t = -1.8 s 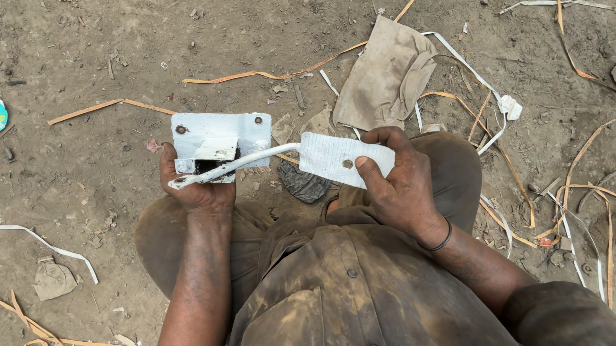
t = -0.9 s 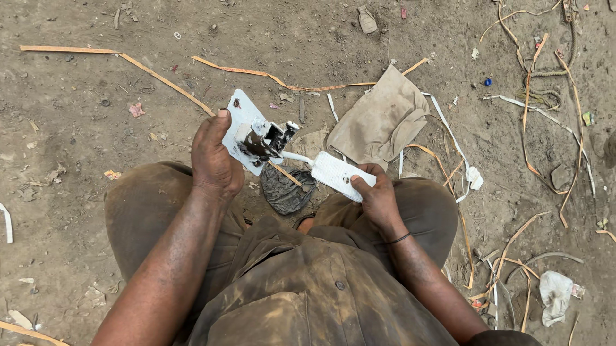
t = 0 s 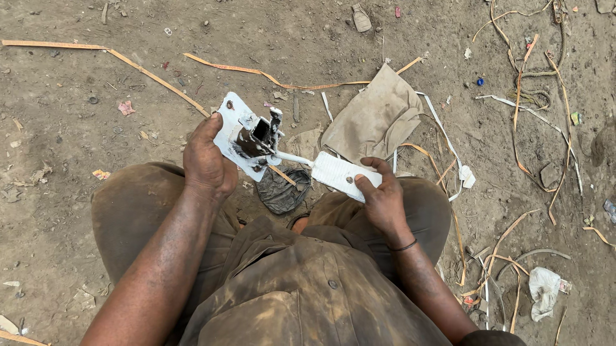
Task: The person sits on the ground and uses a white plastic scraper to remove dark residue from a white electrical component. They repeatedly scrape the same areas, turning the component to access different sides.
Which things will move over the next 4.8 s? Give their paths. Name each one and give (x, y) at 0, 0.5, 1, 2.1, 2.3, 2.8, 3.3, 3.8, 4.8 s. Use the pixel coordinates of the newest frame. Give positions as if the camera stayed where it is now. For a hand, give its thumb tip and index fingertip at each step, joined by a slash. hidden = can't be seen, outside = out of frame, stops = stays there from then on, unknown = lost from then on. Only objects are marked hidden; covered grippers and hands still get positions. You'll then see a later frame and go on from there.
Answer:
white metal mounting bracket: (244, 137) (250, 143) (251, 145) (267, 164) (269, 162) (274, 168) (287, 181) (303, 195) (293, 184)
white pedal-like scraper with bent arm: (327, 170) (336, 167) (335, 174) (344, 172) (344, 157) (349, 148) (365, 144) (373, 163) (367, 161)
left hand: (216, 118)/(226, 110) (215, 120)/(235, 112) (216, 121)/(234, 114) (233, 132)/(247, 131) (235, 132)/(252, 131) (244, 142)/(249, 141) (262, 153)/(272, 157) (283, 176)/(288, 181) (269, 164)/(270, 172)
right hand: (358, 178)/(362, 163) (359, 196)/(370, 167) (376, 215)/(364, 179) (394, 188)/(367, 159) (400, 161)/(384, 135) (398, 132)/(385, 105) (418, 121)/(407, 104) (412, 144)/(410, 140) (407, 152)/(401, 136)

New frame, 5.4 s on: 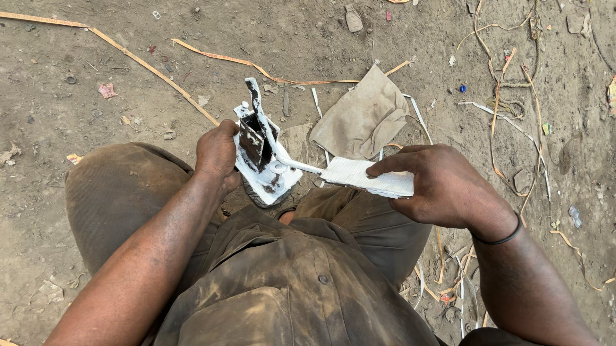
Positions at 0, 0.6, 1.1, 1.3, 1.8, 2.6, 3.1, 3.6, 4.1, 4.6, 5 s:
white metal mounting bracket: (262, 157) (245, 145) (233, 131) (233, 133) (234, 129) (233, 130) (233, 133) stops
white pedal-like scraper with bent arm: (342, 172) (331, 176) (316, 177) (313, 180) (316, 181) (311, 183) (308, 185) stops
left hand: (235, 128)/(243, 131) (218, 115)/(223, 117) (204, 108)/(210, 108) (203, 108)/(213, 106) (197, 109)/(217, 102) (196, 111)/(214, 103) (203, 111)/(210, 111) (211, 111)/(213, 117) stops
right hand: (398, 201)/(368, 171) (375, 209)/(361, 182) (349, 214)/(339, 187) (338, 219)/(338, 190) (346, 219)/(338, 192) (341, 221)/(333, 195) (331, 218)/(330, 197) (329, 223)/(329, 197) stops

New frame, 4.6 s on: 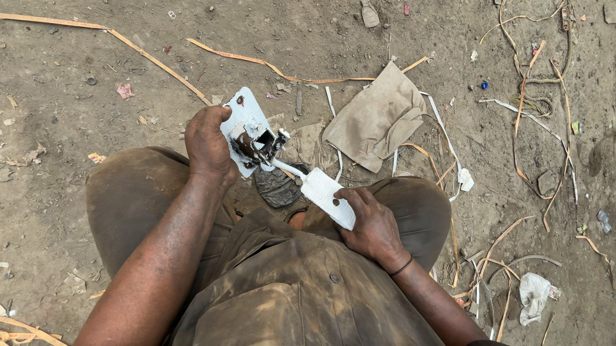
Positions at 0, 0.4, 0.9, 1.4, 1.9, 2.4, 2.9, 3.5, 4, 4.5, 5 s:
white metal mounting bracket: (249, 133) (248, 132) (248, 134) (261, 146) (268, 170) (280, 191) (278, 191) (283, 190) (288, 186) stops
white pedal-like scraper with bent arm: (317, 186) (316, 187) (323, 184) (361, 166) (323, 150) (309, 153) (309, 157) (324, 157) stops
left hand: (224, 114)/(225, 116) (223, 112)/(224, 116) (222, 112)/(224, 114) (222, 115)/(238, 114) (243, 132)/(254, 135) (263, 155)/(270, 153) (263, 156)/(269, 151) (255, 139)/(259, 141) (287, 167)/(280, 148) (280, 162)/(275, 157) (272, 155)/(266, 161)
right hand: (338, 224)/(339, 196) (335, 223)/(338, 197) (344, 214)/(351, 179) (360, 215)/(378, 172) (325, 195)/(323, 176) (307, 203)/(300, 190) (311, 207)/(304, 184) (311, 207)/(301, 187) (311, 205)/(301, 184) (312, 204)/(303, 186) (311, 205)/(304, 190)

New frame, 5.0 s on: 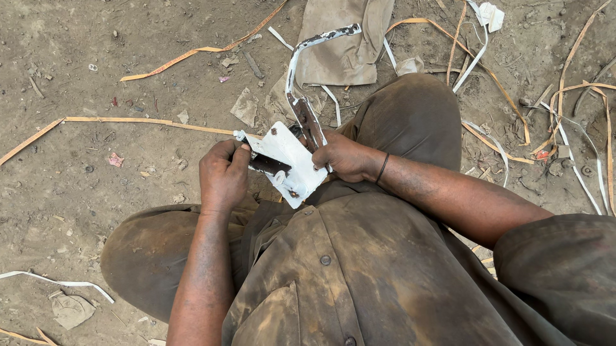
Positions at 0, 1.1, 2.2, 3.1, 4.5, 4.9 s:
white metal mounting bracket: (284, 163) (281, 162) (272, 158) (260, 154) stops
white pedal-like scraper with bent arm: (301, 110) (300, 109) (298, 108) (294, 106) (305, 139) (332, 54)
left hand: (245, 146)/(246, 153) (258, 162)/(245, 157) (276, 165)/(233, 124) (268, 162)/(226, 131) (277, 160)/(220, 126) (278, 158)/(234, 132)
right hand: (316, 164)/(304, 153) (316, 164)/(302, 151) (316, 167)/(296, 149) (311, 160)/(302, 142) (309, 163)/(304, 135) (337, 113)/(340, 75)

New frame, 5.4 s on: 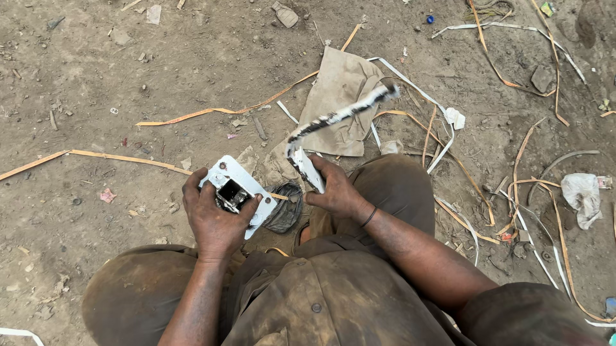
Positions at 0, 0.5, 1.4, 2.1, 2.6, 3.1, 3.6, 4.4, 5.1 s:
white metal mounting bracket: (237, 194) (220, 182) (213, 182) (211, 181) (213, 180) (216, 185) (217, 189) (218, 188) (250, 196)
white pedal-like scraper with bent arm: (300, 161) (289, 179) (283, 192) (277, 196) (279, 194) (278, 193) (275, 197) (274, 196) (283, 172)
left hand: (258, 200)/(226, 183) (245, 194)/(211, 179) (235, 190)/(202, 170) (235, 187)/(198, 174) (240, 190)/(202, 175) (241, 189)/(205, 176) (241, 191)/(212, 181) (241, 189)/(213, 183) (255, 196)/(234, 178)
right hand: (302, 195)/(307, 152) (305, 211)/(293, 182) (298, 215)/(297, 187) (294, 220)/(295, 190) (286, 214)/(292, 182) (292, 216)/(298, 189) (289, 221)/(297, 196) (291, 221)/(298, 195) (284, 207)/(286, 190)

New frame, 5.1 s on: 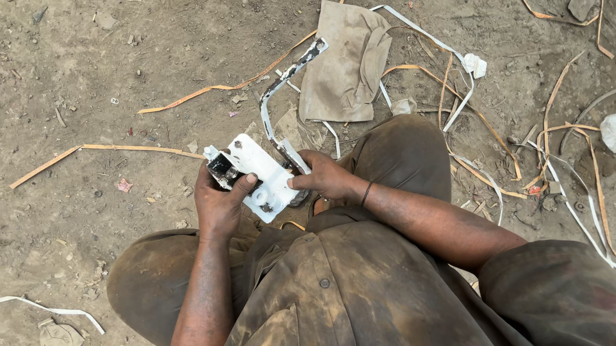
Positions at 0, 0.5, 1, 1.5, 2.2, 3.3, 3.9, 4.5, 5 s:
white metal mounting bracket: (253, 177) (269, 181) (269, 184) (270, 189) (273, 193) (161, 156) (181, 158) (183, 157) (188, 157)
white pedal-like scraper with bent arm: (285, 148) (290, 155) (288, 154) (277, 158) (286, 163) (280, 179) stops
left hand: (256, 176)/(234, 160) (259, 191)/(246, 153) (239, 184)/(242, 157) (242, 183)/(250, 164) (240, 178)/(260, 170) (126, 152)/(140, 149) (155, 146)/(164, 149) (156, 146)/(164, 149) (163, 145)/(171, 150)
right hand: (290, 185)/(292, 167) (300, 192)/(285, 169) (300, 191)/(286, 174) (301, 194)/(287, 172) (306, 197)/(287, 177) stops

